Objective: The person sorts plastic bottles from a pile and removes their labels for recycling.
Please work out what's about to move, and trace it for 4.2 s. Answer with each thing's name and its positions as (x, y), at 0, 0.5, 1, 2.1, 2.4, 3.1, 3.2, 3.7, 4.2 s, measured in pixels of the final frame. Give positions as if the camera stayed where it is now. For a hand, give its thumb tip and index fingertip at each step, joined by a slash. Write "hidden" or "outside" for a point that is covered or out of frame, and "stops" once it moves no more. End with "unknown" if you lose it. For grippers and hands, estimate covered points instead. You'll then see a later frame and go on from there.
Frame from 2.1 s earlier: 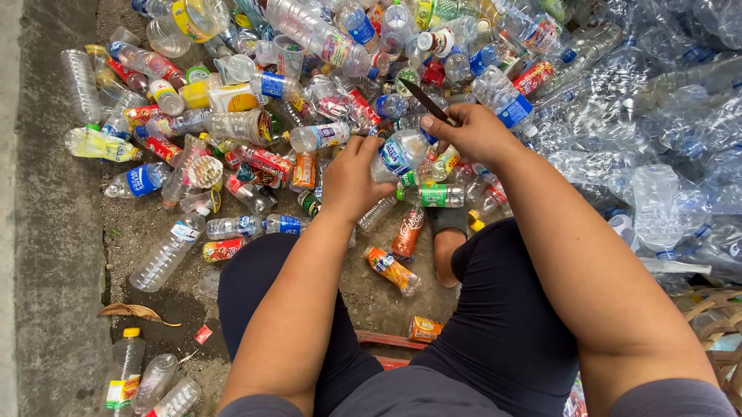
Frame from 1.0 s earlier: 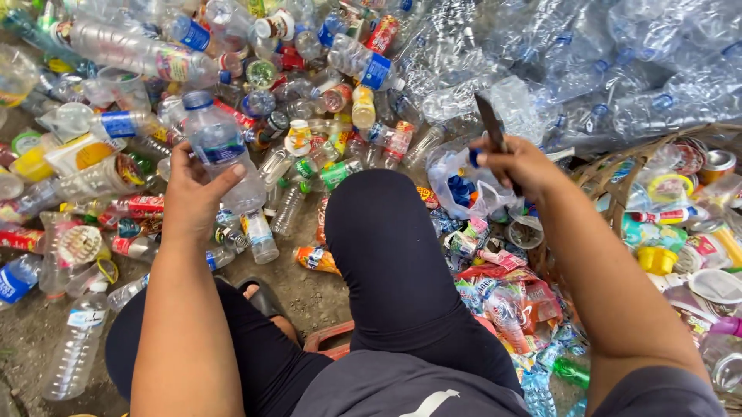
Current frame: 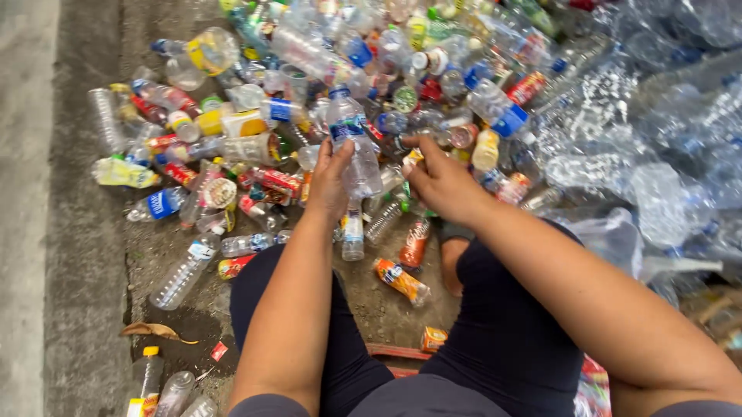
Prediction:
dark-bladed knife: (408, 160) (389, 169) (385, 164) (388, 154) (389, 151) (406, 136) (407, 136) (423, 139) (486, 83)
clear water bottle with blue neck ring: (354, 144) (342, 145) (345, 145) (355, 152) (359, 152) (372, 149) (375, 149) (381, 165) (380, 154)
blue water bottle label: (348, 127) (338, 129) (341, 129) (350, 133) (354, 135) (373, 152) (377, 153) (385, 156) (428, 126)
left hand: (348, 142)/(341, 132) (347, 144)/(333, 132) (351, 142)/(339, 132) (371, 155)/(350, 141) (380, 153)/(354, 145) (395, 175)/(358, 143) (398, 176)/(360, 143) (387, 194)/(369, 154) (397, 187)/(370, 152)
right hand: (408, 171)/(402, 147) (404, 181)/(393, 153) (402, 177)/(393, 150) (398, 165)/(389, 141) (397, 160)/(389, 139) (391, 155)/(398, 149) (394, 154)/(402, 151) (403, 149)/(408, 147) (456, 105)/(464, 111)

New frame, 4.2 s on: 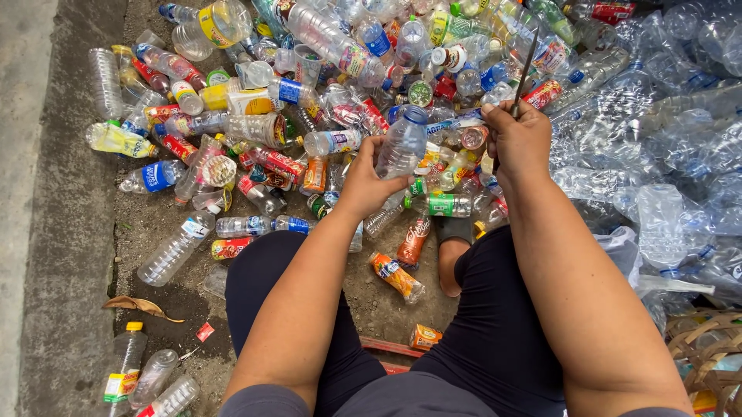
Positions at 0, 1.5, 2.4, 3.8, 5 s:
dark-bladed knife: (521, 86) (699, 334) (584, 401) (399, 117) (386, 125)
clear water bottle with blue neck ring: (401, 147) (369, 127) (369, 128) (359, 104) (350, 93)
blue water bottle label: (454, 123) (616, 331) hidden hidden hidden
left hand: (415, 182)/(390, 143) (368, 141)/(367, 119) (367, 140)/(367, 117) (382, 159)/(361, 136) (365, 149)/(345, 130)
right hand: (487, 105)/(494, 112) (669, 344)/(672, 347) (576, 415)/(566, 412) (380, 139)/(392, 135) (368, 143)/(373, 137)

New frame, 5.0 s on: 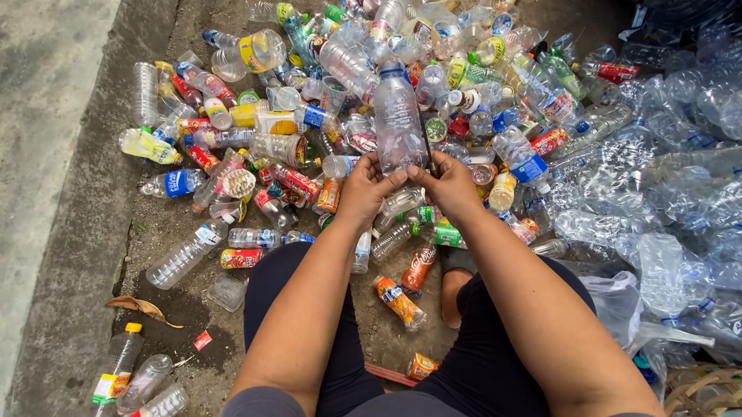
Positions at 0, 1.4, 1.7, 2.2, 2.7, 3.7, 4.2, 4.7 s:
clear water bottle with blue neck ring: (400, 124) (404, 132) (406, 142) (400, 149) (406, 156) (408, 174) (410, 184) (408, 188)
left hand: (409, 174)/(391, 156) (400, 168)/(396, 163) (405, 177)/(400, 167) (402, 174)/(397, 162) (396, 166)/(390, 160) (402, 167)/(391, 157) stops

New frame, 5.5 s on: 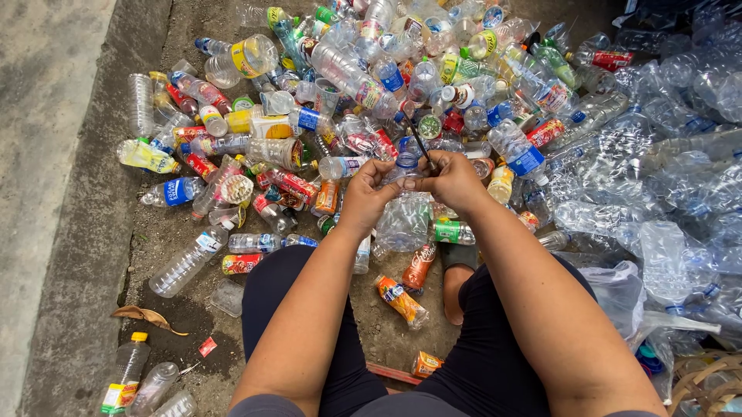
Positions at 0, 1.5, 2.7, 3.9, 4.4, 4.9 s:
dark-bladed knife: (424, 153) (429, 153) (429, 147) (418, 166) (424, 167) (423, 160)
clear water bottle with blue neck ring: (405, 199) (404, 191) (400, 179) (388, 177) (388, 173) (382, 161)
left hand: (401, 181)/(390, 167) (395, 174)/(388, 166) (388, 173)/(378, 177) (385, 180)/(378, 175) (389, 178)/(383, 172) (380, 173)/(371, 175)
right hand: (407, 185)/(419, 171) (412, 175)/(417, 170) (410, 167)/(419, 170) (401, 179)/(413, 183) stops

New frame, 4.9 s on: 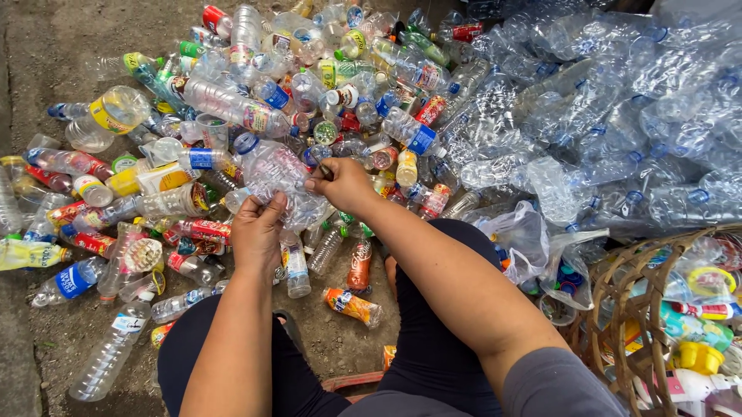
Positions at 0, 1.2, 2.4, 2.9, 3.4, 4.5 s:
dark-bladed knife: (321, 167) hidden (464, 144) (375, 154) (343, 199) hidden
clear water bottle with blue neck ring: (279, 181) (488, 189) hidden hidden hidden hidden
left hand: (280, 193)/(272, 198) (279, 182)/(288, 175) (231, 197)/(236, 188) (253, 195)/(252, 191) (347, 219)/(338, 210) (267, 218)/(263, 211)
right hand: (308, 188)/(313, 186) (500, 201)/(502, 206) (456, 157)/(453, 157) (370, 169)/(369, 161) (340, 211)/(344, 207) (288, 214)/(285, 220)

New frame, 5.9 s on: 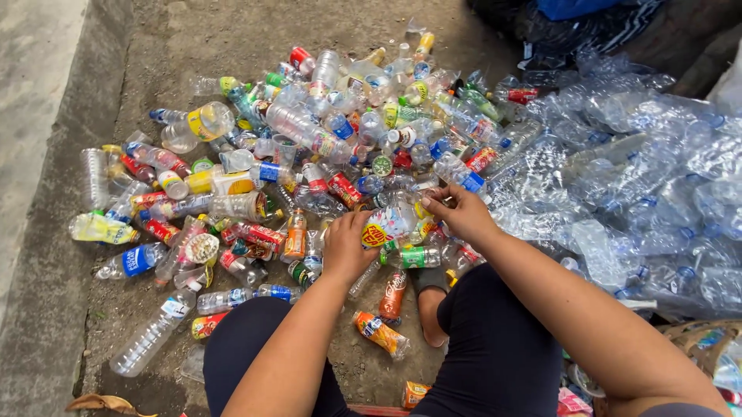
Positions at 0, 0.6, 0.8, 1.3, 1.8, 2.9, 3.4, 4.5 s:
dark-bladed knife: (438, 197) (461, 205) (488, 197) (567, 303) (581, 248) (364, 250) (376, 224) (374, 220)
bottle with pale blue and yellow label: (387, 226) (406, 243) (396, 245) (377, 225) (375, 221) (297, 194) (326, 201) (338, 204)
yellow bottle cap: (422, 208) (444, 210) (464, 194) (551, 308) hidden hidden hidden hidden
left hand: (375, 251)/(370, 216) (390, 271)/(390, 235) (374, 270)/(376, 235) (372, 252)/(358, 220) (374, 234)/(361, 210) (303, 199)/(297, 193) (342, 219)/(322, 193) (357, 227)/(328, 194)
right hand: (425, 202)/(432, 201) (446, 221)/(442, 203) (465, 207)/(461, 184) (550, 306)/(556, 305) (595, 245)/(581, 234) (381, 262)/(369, 239) (392, 234)/(379, 222) (387, 227)/(371, 217)

